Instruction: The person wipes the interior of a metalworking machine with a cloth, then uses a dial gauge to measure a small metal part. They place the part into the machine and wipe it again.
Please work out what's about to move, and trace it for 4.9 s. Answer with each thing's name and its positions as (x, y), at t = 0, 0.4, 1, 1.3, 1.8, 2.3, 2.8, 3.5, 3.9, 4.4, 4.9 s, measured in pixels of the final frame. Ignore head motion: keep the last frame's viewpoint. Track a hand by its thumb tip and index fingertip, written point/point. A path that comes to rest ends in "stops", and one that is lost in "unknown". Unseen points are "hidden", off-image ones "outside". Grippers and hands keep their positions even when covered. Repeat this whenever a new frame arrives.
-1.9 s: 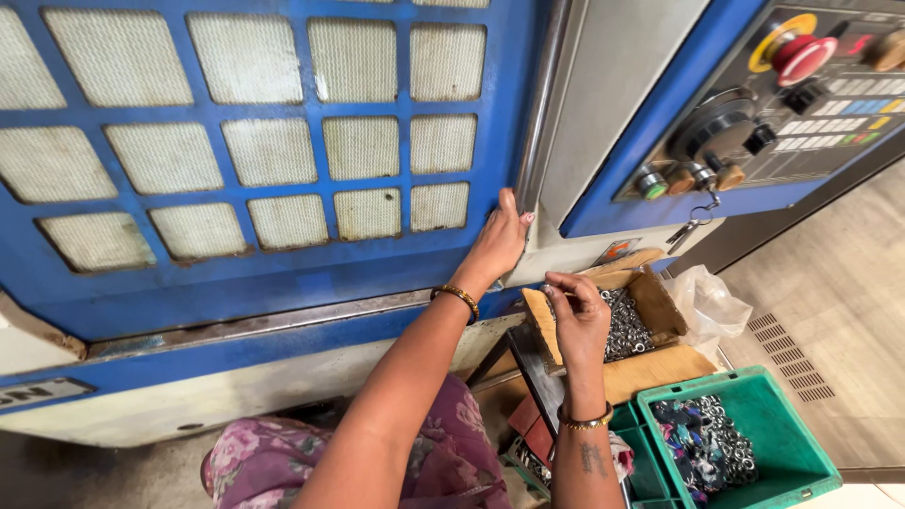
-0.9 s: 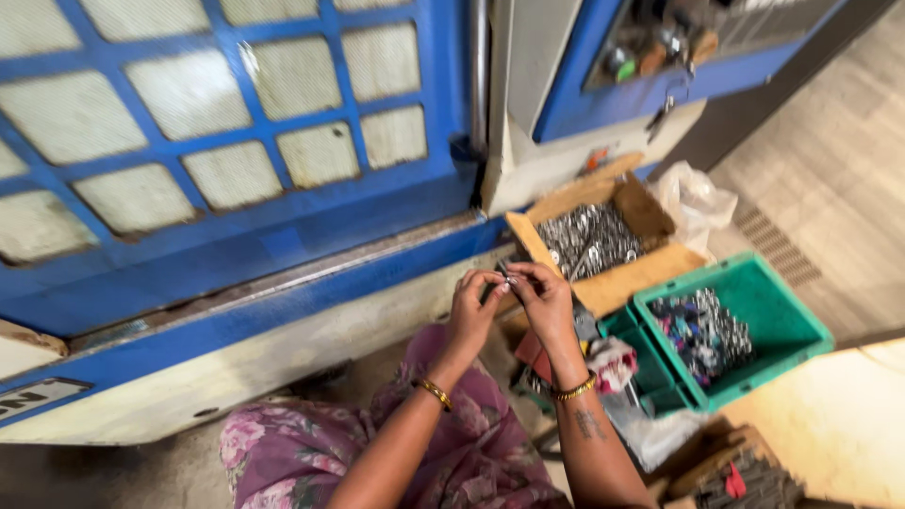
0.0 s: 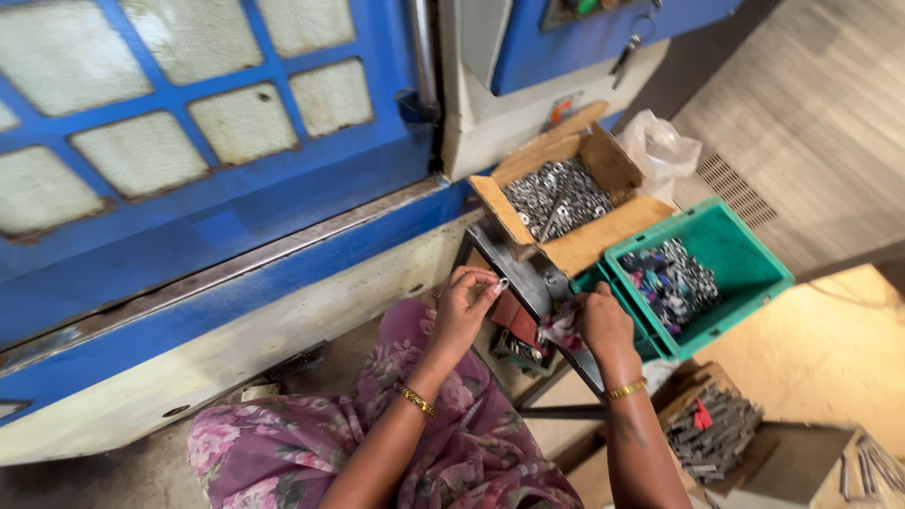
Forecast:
small metal ring part: (502, 283) (456, 273) (408, 288) hidden hidden hidden hidden hidden hidden hidden hidden
pink and white cloth: (564, 327) (482, 278) (413, 285) (416, 292) (398, 301) (396, 316) (394, 343) (392, 329) (357, 319) (345, 324) (350, 317)
left hand: (496, 287)/(493, 285) (451, 278)/(448, 277) (413, 295)/(404, 289) (427, 313)/(397, 276) (391, 310)/(393, 295) (386, 310)/(385, 299) (401, 312)/(399, 313) (393, 318)/(380, 304) (362, 311)/(341, 302) (311, 312)/(315, 297) (336, 315)/(329, 300)
right hand: (584, 307)/(568, 301) (528, 274)/(509, 258) (439, 280)/(438, 260) (433, 279)/(445, 260) (420, 289)/(434, 265) (421, 298)/(414, 290) (419, 309)/(402, 298) (403, 303)/(409, 291) (358, 296)/(356, 288) (349, 291)/(342, 281) (354, 292)/(347, 267)

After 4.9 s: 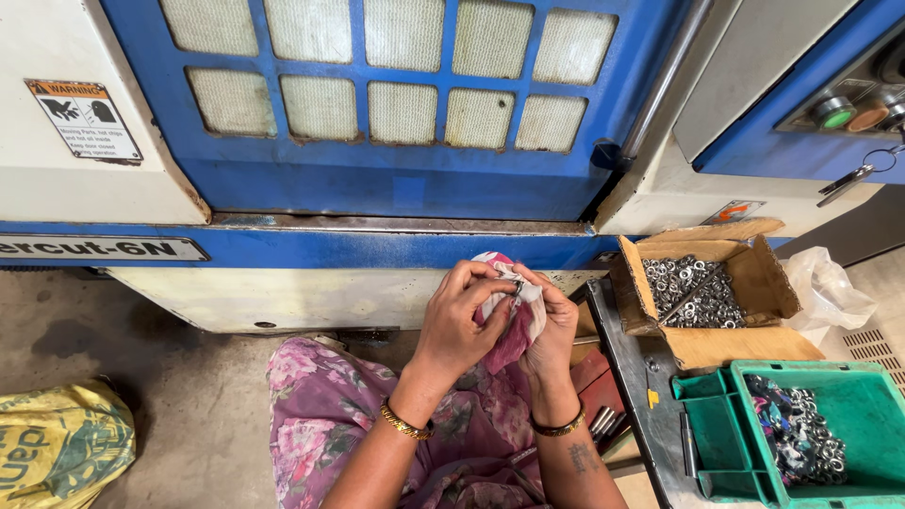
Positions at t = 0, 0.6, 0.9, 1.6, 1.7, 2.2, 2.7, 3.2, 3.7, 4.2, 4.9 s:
pink and white cloth: (515, 311) (507, 297) (506, 293) (508, 302) (508, 303) (507, 303) (505, 304) (507, 301) (500, 305) (497, 318) (493, 318)
left hand: (508, 304)/(509, 288) (512, 306)/(508, 294) (505, 300)/(506, 298) (496, 290)/(499, 290) (496, 289)/(500, 289) (495, 289)/(501, 284) (493, 286)/(504, 283) (492, 287)/(501, 284) (500, 293)/(503, 278) (505, 301)/(506, 281) (504, 305)/(504, 285)
right hand: (518, 292)/(522, 269) (524, 289)/(523, 269) (522, 292)/(524, 269) (534, 288)/(534, 268) (534, 288)/(533, 268) (530, 291)/(529, 270) (535, 294)/(536, 276) (532, 306)/(534, 285) (516, 302)/(542, 286) (518, 298)/(539, 268) (521, 297)/(537, 271)

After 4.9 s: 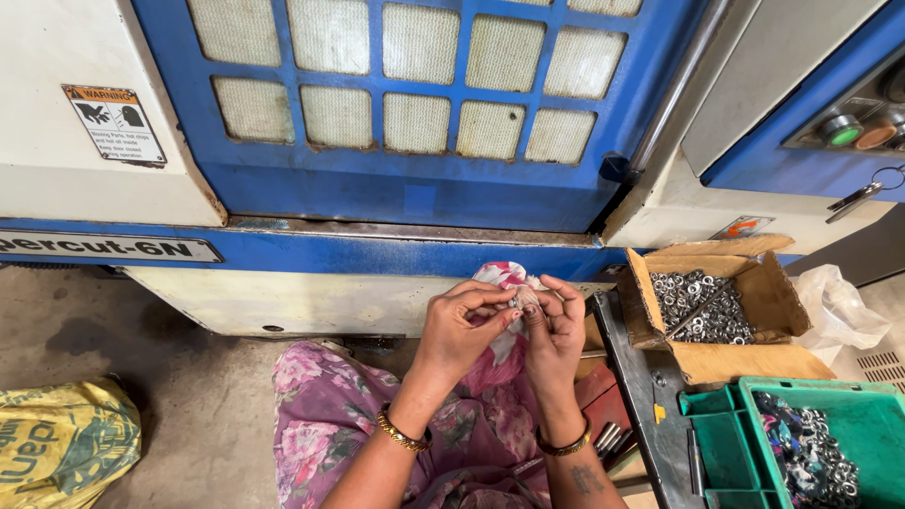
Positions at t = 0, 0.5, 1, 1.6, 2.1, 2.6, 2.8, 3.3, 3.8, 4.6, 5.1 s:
small metal ring part: (515, 304) (516, 308) (512, 308) (511, 307) (514, 303) (510, 311) (514, 316) (544, 321) (622, 361) (641, 374) (618, 361)
pink and white cloth: (501, 325) (503, 337) (499, 332) (504, 312) (503, 338) (524, 314) (524, 314) (635, 375) (867, 460) (821, 466) (821, 466)
left hand: (513, 312)/(513, 293) (513, 320)/(515, 300) (508, 318)/(508, 299) (507, 315)/(507, 299) (514, 315)/(514, 295) (505, 323)/(512, 297) (513, 327)/(519, 304) (541, 333)/(550, 312) (616, 373)/(633, 354) (636, 384)/(650, 367) (613, 368)/(626, 350)
right hand: (529, 306)/(546, 280) (524, 307)/(528, 287) (527, 311)/(545, 287) (528, 311)/(542, 301) (531, 303)/(544, 282) (563, 299)/(582, 277) (566, 301)/(585, 281) (765, 365)/(786, 353) outside (698, 480)/(703, 472) (698, 457)/(700, 455)

